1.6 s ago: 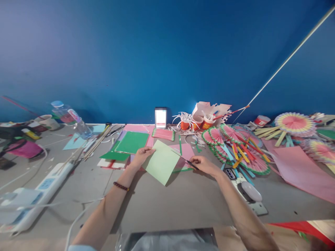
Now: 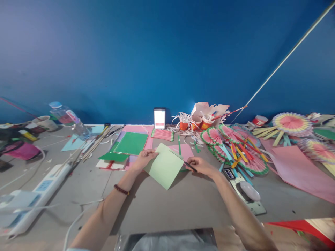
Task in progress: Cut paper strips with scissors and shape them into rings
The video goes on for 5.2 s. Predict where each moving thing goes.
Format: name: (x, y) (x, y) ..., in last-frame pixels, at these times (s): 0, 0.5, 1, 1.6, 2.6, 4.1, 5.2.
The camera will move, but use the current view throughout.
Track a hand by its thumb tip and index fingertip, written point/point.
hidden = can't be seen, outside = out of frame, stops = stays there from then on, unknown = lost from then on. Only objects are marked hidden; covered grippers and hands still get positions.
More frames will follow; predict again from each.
light green paper sheet: (165, 165) (165, 166) (166, 168) (166, 169) (167, 172) (168, 174) (169, 175)
left hand: (158, 153)/(157, 156) (159, 154)/(157, 156) (160, 154)/(158, 157) (161, 156)/(159, 159) (162, 157)/(160, 160) (166, 159)/(163, 162) (165, 159)/(163, 162)

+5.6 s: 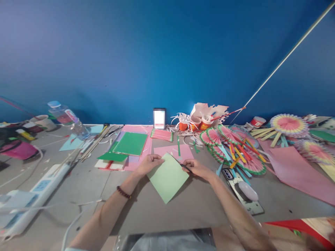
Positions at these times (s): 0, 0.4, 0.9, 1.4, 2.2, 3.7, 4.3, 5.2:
light green paper sheet: (168, 177) (166, 168) (159, 156) (161, 160) (160, 161) (160, 162) (162, 162) (163, 165)
left hand: (165, 161)/(163, 163) (159, 155)/(158, 157) (150, 147)/(148, 149) (153, 149)/(152, 151) (153, 150)/(152, 151) (153, 149)/(151, 151) (154, 150)/(153, 152) (157, 152)/(156, 154)

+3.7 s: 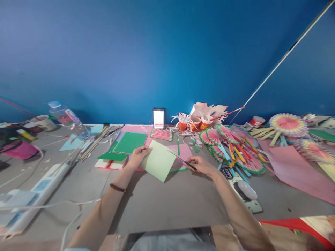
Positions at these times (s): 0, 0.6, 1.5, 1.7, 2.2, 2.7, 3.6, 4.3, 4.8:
light green paper sheet: (160, 161) (162, 162) (163, 165) (162, 164) (162, 163) (162, 164) (165, 166) stops
left hand: (153, 149)/(151, 151) (154, 150)/(153, 152) (157, 152)/(156, 154) (156, 152)/(155, 154) (156, 152)/(155, 154) (156, 151)/(155, 153) (159, 153)/(157, 156) stops

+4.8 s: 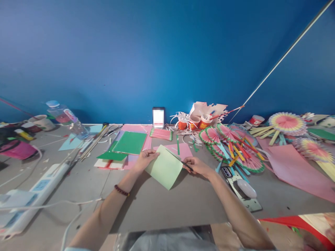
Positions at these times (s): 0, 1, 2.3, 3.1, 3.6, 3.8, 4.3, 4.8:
light green paper sheet: (165, 167) (167, 173) (167, 175) (147, 144) (141, 142) (139, 140) (138, 143) (138, 143)
black-handled scissors: (184, 164) (183, 165) (182, 164) (193, 154) (193, 152) stops
left hand: (159, 154)/(157, 156) (163, 156)/(160, 159) (164, 157)/(162, 160) (138, 141)/(135, 142) unknown
right hand: (182, 164)/(184, 168) (180, 167)/(184, 168) (180, 166)/(183, 169) (189, 151)/(192, 154) (191, 152)/(193, 155) stops

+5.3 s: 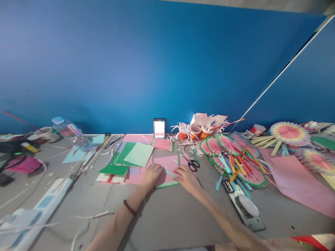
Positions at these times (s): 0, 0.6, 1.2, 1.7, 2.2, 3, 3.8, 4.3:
light green paper strip: (175, 162) (173, 165) (168, 172) (170, 173) (171, 177) (182, 182) (184, 181) (187, 180)
left hand: (160, 172)/(163, 171) (159, 170)/(162, 166) (171, 168)/(171, 169) (170, 173)/(170, 171) (174, 176)/(174, 175) (179, 194)/(180, 192) (180, 192)/(183, 186) (181, 191)/(185, 184)
right hand: (177, 175)/(175, 174) (178, 174)/(178, 175) (179, 173)/(177, 172) (178, 171)/(178, 169) (179, 175)/(181, 175) (187, 181)/(188, 180) (186, 179)/(186, 179) (188, 177)/(189, 178)

